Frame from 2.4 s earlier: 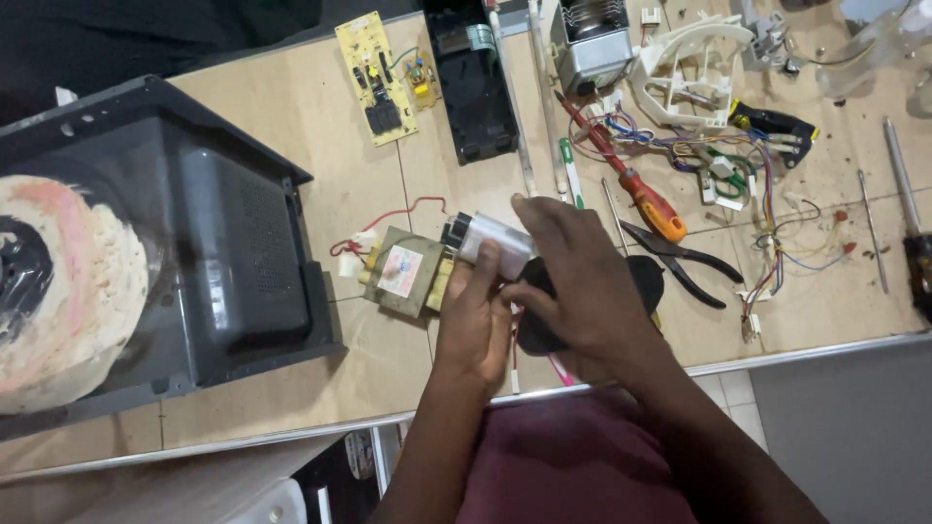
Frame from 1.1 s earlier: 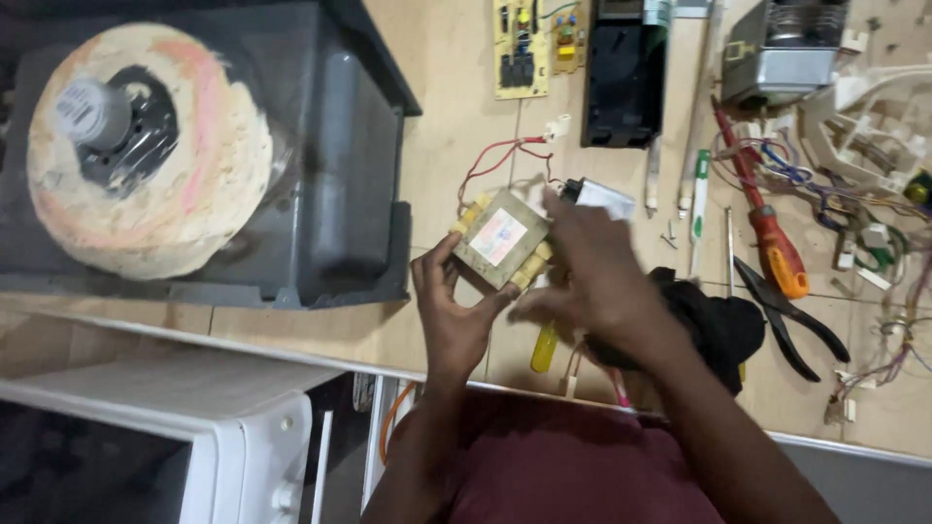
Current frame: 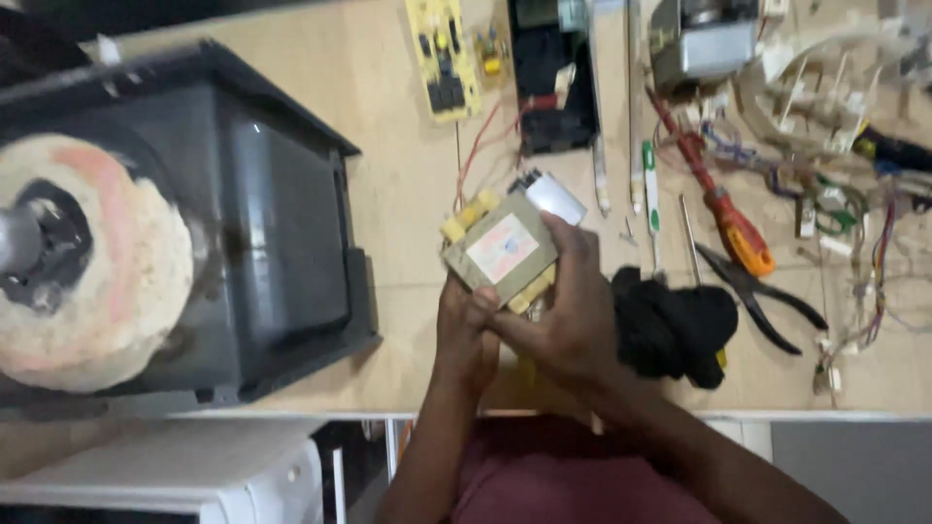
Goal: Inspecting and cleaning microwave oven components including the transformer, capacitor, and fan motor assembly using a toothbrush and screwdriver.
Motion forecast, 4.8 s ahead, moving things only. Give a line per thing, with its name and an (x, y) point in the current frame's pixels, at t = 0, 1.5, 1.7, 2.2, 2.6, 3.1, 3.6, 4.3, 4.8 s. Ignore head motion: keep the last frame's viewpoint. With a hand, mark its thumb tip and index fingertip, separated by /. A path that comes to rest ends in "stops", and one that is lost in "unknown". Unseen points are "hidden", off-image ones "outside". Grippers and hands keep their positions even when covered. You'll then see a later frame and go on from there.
microwave transformer with red wires: (502, 252) (546, 259) (540, 251) (532, 266) (545, 269) (560, 250) (546, 245) (543, 250) (538, 242)
large yellow-handled screwdriver: (698, 274) (698, 274) (698, 274) (717, 324) (883, 324) (733, 345) (778, 362) (677, 385) (860, 456)
left hand: (495, 280)/(483, 236) (493, 262)/(509, 250) (476, 251)/(507, 209) (473, 267)/(509, 207) (494, 273)/(529, 216) (495, 249)/(540, 223) (478, 244)/(530, 216) (489, 262)/(540, 219) (502, 268)/(532, 224)
right hand: (484, 312)/(549, 208) (760, 328)/(773, 309) (725, 309)/(731, 292) (740, 362)/(774, 338) (820, 381)/(848, 349) (837, 408)/(820, 345) (852, 414)/(870, 385) (747, 443)/(725, 388) outside/(831, 439)

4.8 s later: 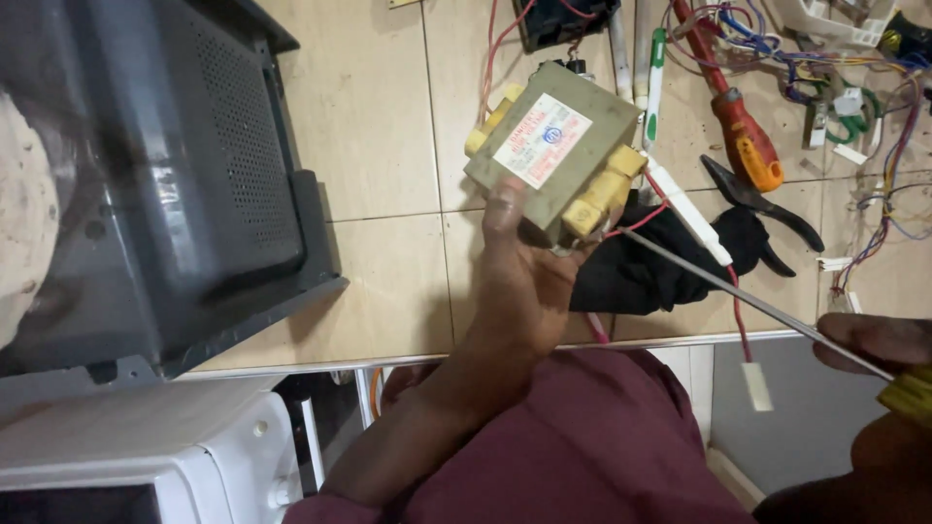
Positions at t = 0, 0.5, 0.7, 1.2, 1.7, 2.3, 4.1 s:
microwave transformer with red wires: (555, 153) (529, 152) (521, 149) (469, 153) (513, 171) (538, 157) (680, 166)
large yellow-handled screwdriver: (888, 378) outside (916, 234) (832, 219) (840, 217) stops
left hand: (507, 188)/(531, 136) (495, 189)/(519, 140) (484, 188)/(496, 117) (399, 173)/(463, 119) (414, 191)/(545, 176) (450, 183)/(554, 137) (640, 211)/(549, 34)
right hand: (797, 523)/(842, 360) outside (885, 268)/(930, 262) (790, 254)/(823, 240) (613, 283)/(667, 149) (552, 229)/(577, 67) (710, 306)/outside

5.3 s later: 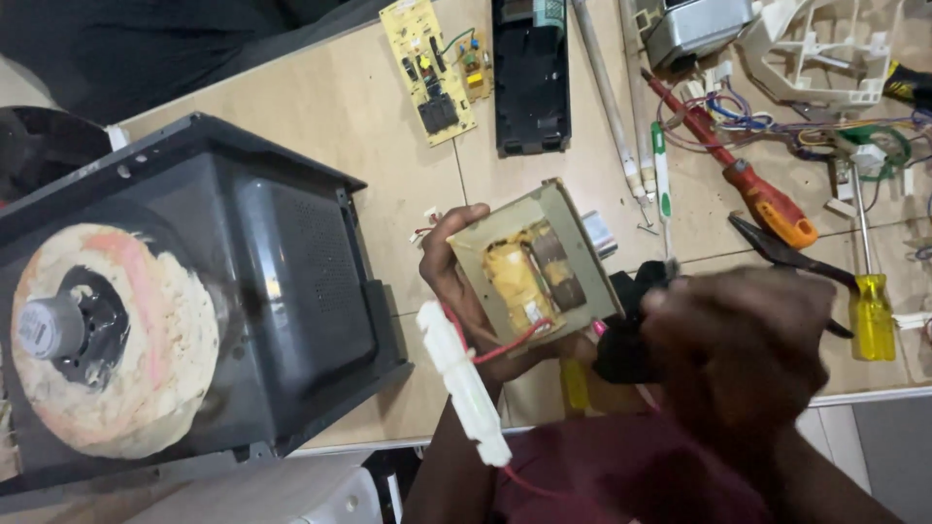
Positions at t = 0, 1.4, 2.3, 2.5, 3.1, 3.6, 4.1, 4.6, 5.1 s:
microwave transformer with red wires: (530, 266) (567, 300) (556, 285) (545, 273) (531, 262) (527, 258) (529, 261) (551, 257) (578, 264)
pink toothbrush: hidden (649, 361) (617, 349) (599, 327) (650, 321) (703, 347) (693, 359) (644, 293) (631, 235)
left hand: (583, 356)/(459, 217) (612, 376)/(494, 240) (554, 305)/(465, 264) (522, 324)/(464, 247) (587, 337)/(464, 221) (570, 314)/(446, 223) (562, 313)/(445, 226) (585, 316)/(474, 223) (599, 333)/(493, 228)
right hand: (654, 327)/(652, 314) (661, 398)/(651, 361) (666, 450)/(651, 373) (673, 450)/(656, 361) (703, 388)/(697, 334) (767, 410)/(758, 355) (706, 391)/(672, 313) (706, 377)/(683, 301) (678, 350)/(661, 280)

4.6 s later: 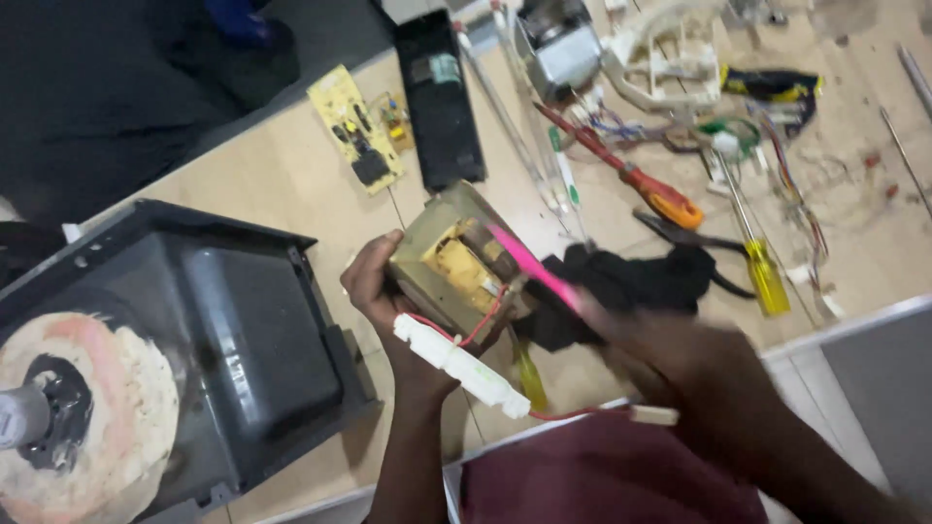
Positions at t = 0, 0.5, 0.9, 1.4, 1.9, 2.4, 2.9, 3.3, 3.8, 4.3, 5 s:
microwave transformer with red wires: (457, 262) (483, 265) (471, 253) (463, 252) (460, 238) (461, 238) (463, 283) (476, 299) (514, 322) (500, 318) (524, 317)
pink toothbrush: (553, 284) (536, 238) (587, 363) (536, 336) (643, 329) (556, 311) (768, 214) (573, 251) (595, 243) (590, 223) (581, 222)
left hand: (494, 307)/(389, 243) (510, 320)/(408, 246) (484, 298)/(399, 241) (517, 295)/(392, 245) (512, 265)/(393, 237) (500, 283)/(389, 242) (495, 321)/(394, 266) (476, 336)/(434, 291) (525, 381)/(462, 291) (534, 395)/(458, 296) (514, 363)/(522, 297)
right hand: (617, 347)/(583, 285) (597, 331)/(566, 271) (625, 408)/(594, 351) (583, 392)/(560, 352) (652, 405)/(641, 344) (612, 377)/(594, 329) (777, 280)/(755, 227) (647, 315)/(608, 275) (678, 223)/(601, 227) (651, 203)/(588, 205) (580, 254)/(545, 267)

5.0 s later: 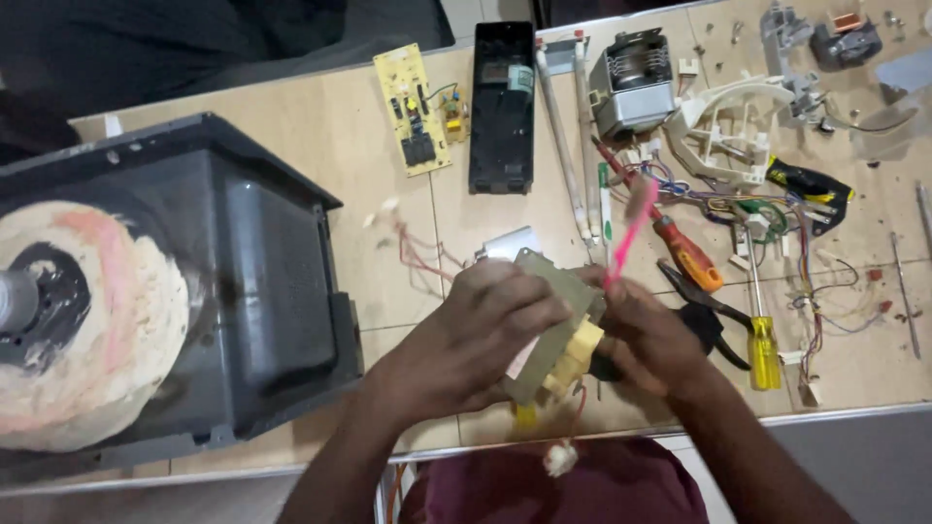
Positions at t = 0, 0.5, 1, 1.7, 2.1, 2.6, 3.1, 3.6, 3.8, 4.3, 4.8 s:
microwave transformer with red wires: (550, 332) (546, 340) (516, 358) (515, 355) (514, 351) (521, 368) (530, 365) (513, 359) (518, 359) (507, 354) (502, 359)
pink toothbrush: (622, 255) (588, 264) (596, 263) (623, 311) (664, 288) (642, 320) (588, 328) (632, 314) (627, 315) (577, 306) (592, 315)
left hand: (536, 375)/(562, 313) (521, 415)/(454, 297) (515, 383)/(519, 347) (535, 407)/(489, 328) (533, 407)/(491, 324) (541, 417)/(507, 330) (547, 405)/(534, 350) (525, 401)/(493, 322) (532, 407)/(495, 320) (522, 400)/(484, 320) (519, 414)/(479, 322)
right hand: (616, 285)/(573, 288) (564, 296)/(537, 308) (558, 299)/(553, 313) (671, 337)/(625, 303) (699, 301)/(674, 270) (676, 316)/(663, 303) (621, 336)/(618, 326) (664, 312)/(649, 301) (660, 310)/(649, 298) (602, 294)/(600, 293) (618, 305)/(607, 298)

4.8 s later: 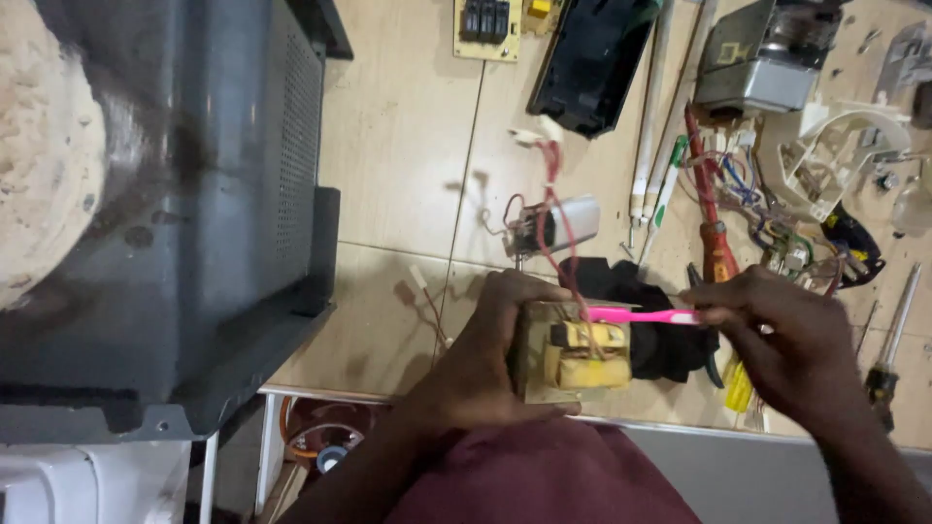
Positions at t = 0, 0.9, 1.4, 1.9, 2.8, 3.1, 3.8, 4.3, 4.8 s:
microwave transformer with red wires: (575, 352) (596, 367) (568, 334) (574, 317) (591, 349) (598, 370) (593, 367) (607, 366) (612, 355)
pink toothbrush: (658, 316) (684, 344) (782, 299) (600, 360) (716, 365) (755, 309) (745, 379) (781, 375) (712, 414)
left hand: (576, 419)/(559, 298) (599, 427)/(580, 307) (574, 396)/(548, 286) (587, 401)/(558, 282) (596, 409)/(576, 291) (599, 434)/(593, 314) (593, 424)/(586, 306) (594, 410)/(594, 311) (616, 396)/(600, 300)
right hand: (698, 318)/(683, 303) (759, 358)/(708, 335) (723, 349)/(682, 332) (689, 367)/(645, 357) (741, 374)/(735, 357) (778, 314)/(773, 314) (774, 378)/(765, 370) (801, 383)/(799, 364) (745, 456)/(727, 431)

